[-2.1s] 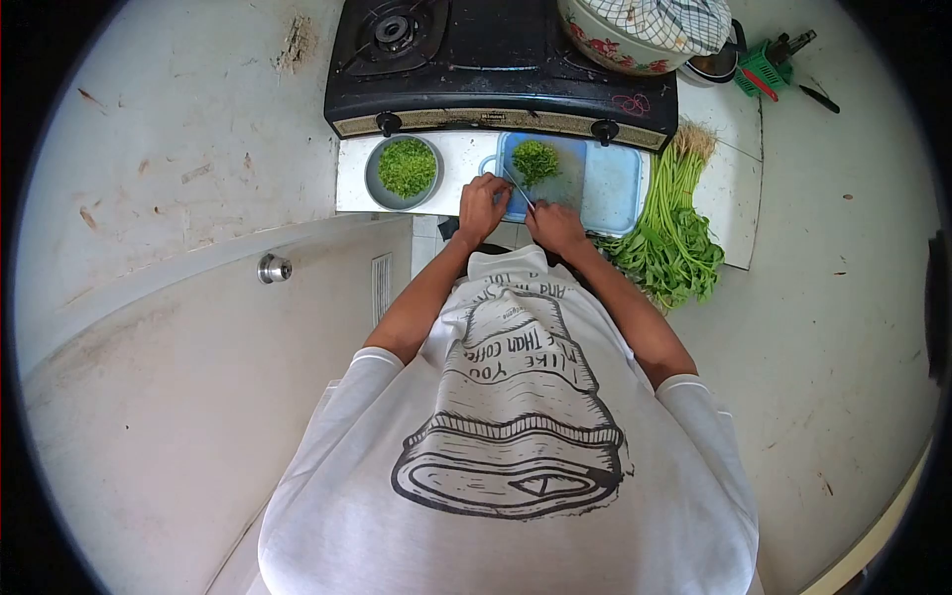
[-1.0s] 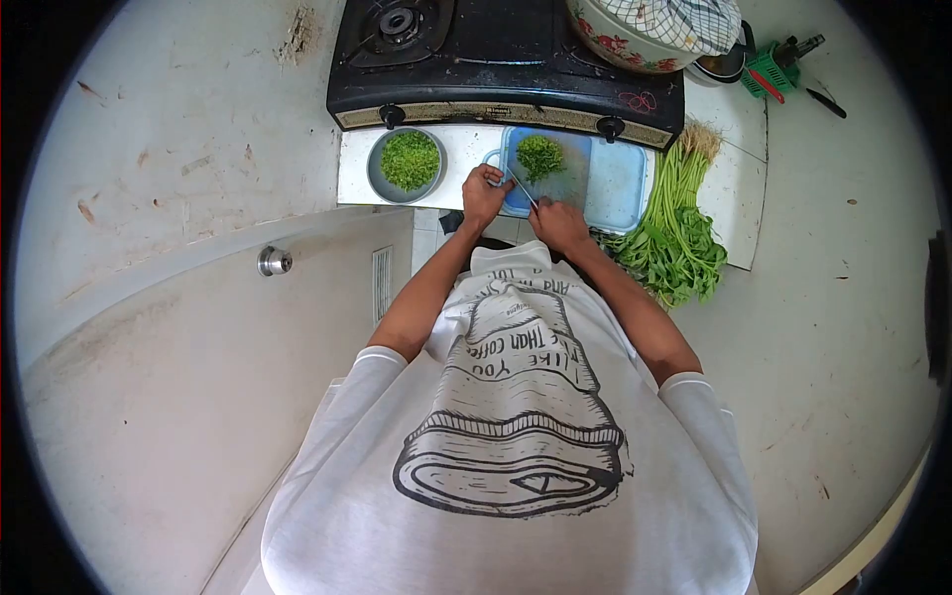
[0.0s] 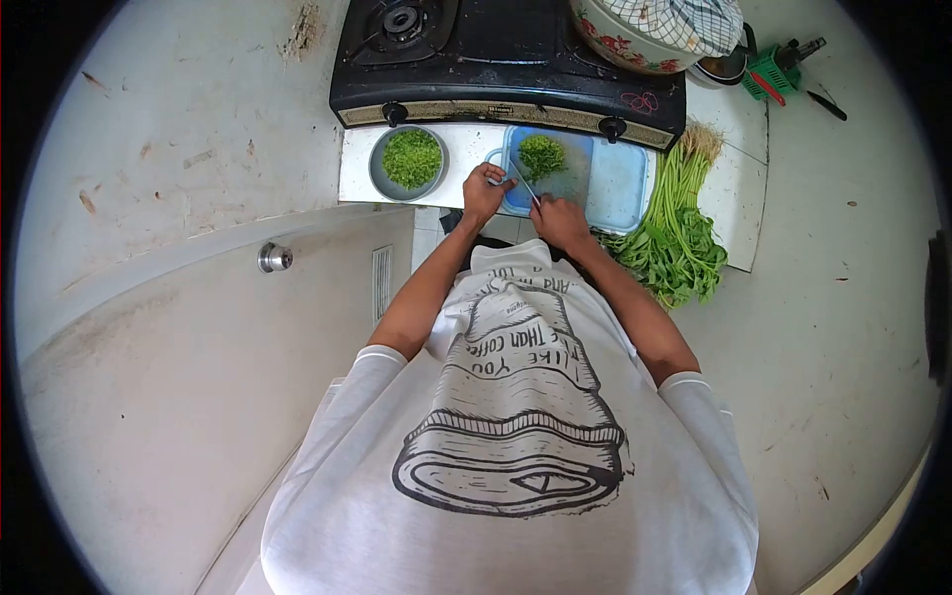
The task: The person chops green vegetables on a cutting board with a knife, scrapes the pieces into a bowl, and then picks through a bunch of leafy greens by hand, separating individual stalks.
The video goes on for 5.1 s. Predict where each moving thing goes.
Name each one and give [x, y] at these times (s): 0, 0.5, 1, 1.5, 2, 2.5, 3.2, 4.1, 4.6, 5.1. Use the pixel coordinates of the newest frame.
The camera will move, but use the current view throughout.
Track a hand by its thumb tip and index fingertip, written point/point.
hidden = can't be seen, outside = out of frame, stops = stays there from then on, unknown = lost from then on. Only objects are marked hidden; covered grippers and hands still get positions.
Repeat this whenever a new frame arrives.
red-handled kitchen knife: [531, 192] [529, 192] [530, 193] [532, 189] [534, 182] [547, 183] [635, 194] [642, 207] [591, 165] [409, 204]
blue plastic cutting board: [577, 178] [577, 178] [577, 178] [577, 178] [577, 178] [577, 178] [576, 179] [564, 197] [501, 215] [439, 204]
pile of chopped greens: [541, 155] [541, 155] [541, 155] [541, 155] [541, 155] [541, 155] [542, 156] [524, 184] [452, 217] [374, 197]
left hand: [515, 182]/[502, 177] [515, 183]/[502, 177] [514, 183]/[502, 176] [512, 183]/[503, 176] [502, 173]/[500, 152] [524, 190]/[540, 157] [493, 182]/[485, 155] [470, 186]/[482, 185] [400, 240]/[415, 233] [349, 213]/[360, 213]
right hand: [534, 208]/[547, 210] [532, 206]/[544, 210] [534, 208]/[546, 211] [536, 205]/[549, 209] [542, 203]/[555, 199] [556, 207]/[565, 201] [631, 217]/[638, 211] [640, 226]/[645, 215] [592, 182]/[599, 179] [419, 208]/[439, 192]

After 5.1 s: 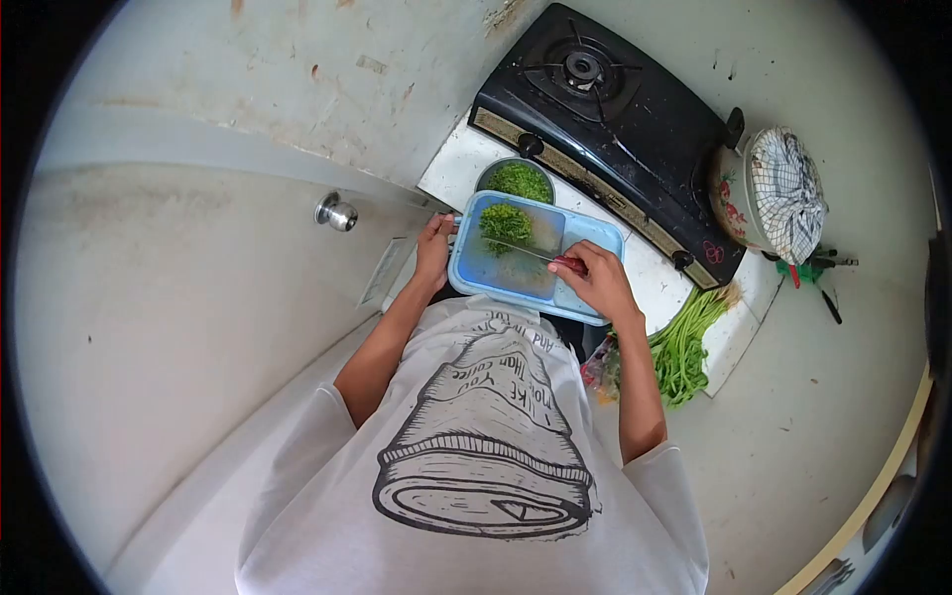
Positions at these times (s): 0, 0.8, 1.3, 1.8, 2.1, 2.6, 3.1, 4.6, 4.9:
red-handled kitchen knife: [541, 256] [530, 240] [530, 226] [535, 224] [516, 236] [533, 221] [510, 218] [570, 215] [551, 213]
right hand: [554, 267]/[571, 261] [538, 251]/[559, 249] [539, 235]/[558, 237] [543, 230]/[561, 235] [526, 243]/[545, 249] [541, 232]/[559, 236] [529, 220]/[543, 206] [584, 218]/[600, 223] [565, 219]/[580, 224]

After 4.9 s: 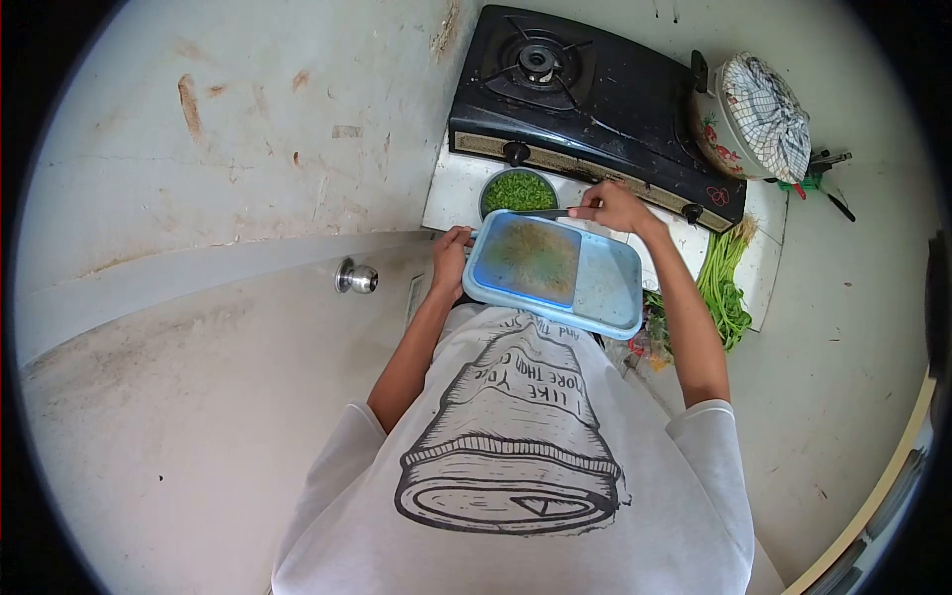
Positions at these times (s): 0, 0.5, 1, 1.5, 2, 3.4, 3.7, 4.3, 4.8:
red-handled kitchen knife: [559, 213] [552, 212] [520, 209] [539, 208] [545, 244] [544, 206] [552, 212] [547, 202] [560, 206]
blue plastic cutting board: [553, 271] [552, 267] [555, 272] [553, 273] [541, 273] [556, 294] [554, 291] [552, 273] [563, 270]
left hand: [467, 230]/[476, 233] [463, 230]/[471, 234] [465, 227]/[474, 236] [462, 229]/[472, 235] [445, 241]/[456, 244] [473, 249]/[481, 250] [474, 246]/[483, 249] [471, 229]/[481, 234] [475, 228]/[487, 233]
right hand: [574, 215]/[589, 214] [563, 218]/[580, 220] [536, 224]/[549, 217] [556, 225]/[562, 236] [570, 249]/[569, 257] [559, 216]/[560, 205] [573, 221]/[575, 212] [563, 213]/[567, 205] [583, 226]/[584, 213]

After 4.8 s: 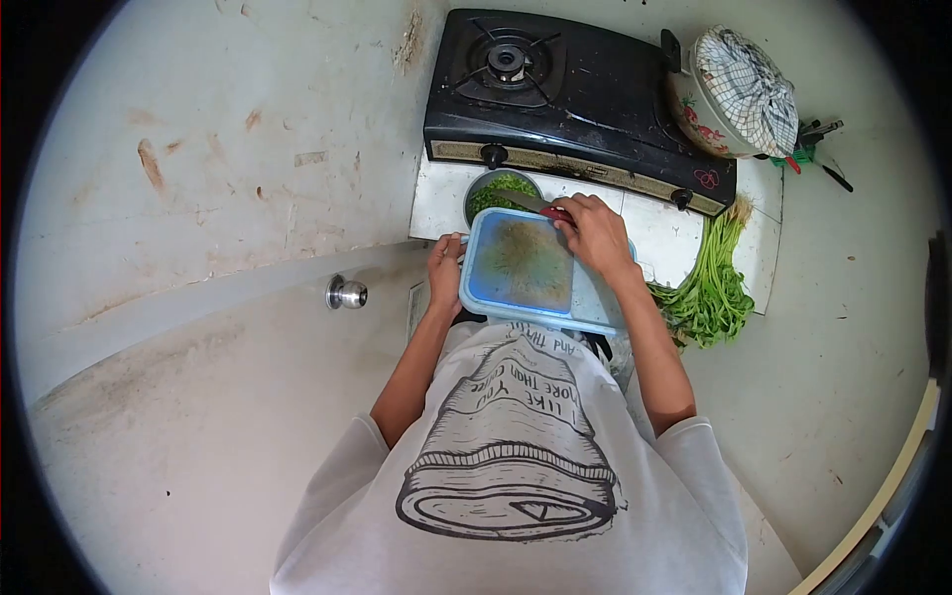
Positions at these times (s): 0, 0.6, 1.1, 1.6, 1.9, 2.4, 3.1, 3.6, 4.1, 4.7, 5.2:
red-handled kitchen knife: [537, 205] [663, 220] [714, 256] [700, 236] [703, 233] [688, 247] [629, 208] stops
blue plastic cutting board: [549, 269] [599, 250] [651, 252] [645, 240] [648, 239] [647, 239] [650, 239] [645, 237] stops
left hand: [456, 235]/[469, 239] [502, 215]/[514, 218] [591, 211]/[585, 212] [599, 221]/[570, 210] [605, 223]/[580, 212] [590, 234]/[576, 224] [605, 223]/[610, 202] [581, 224]/[583, 209] [585, 227]/[585, 219] [469, 198]/[466, 189] [470, 225]/[460, 208]
right hand: [561, 223]/[561, 209] [668, 246]/[680, 243] [703, 274]/[709, 276] [691, 260]/[701, 253] [695, 256]/[705, 249] [698, 268]/[702, 265] [658, 229]/[655, 212] [676, 262]/[700, 252] [670, 272]/[689, 267] [563, 219]/[558, 210] [501, 205]/[496, 202]

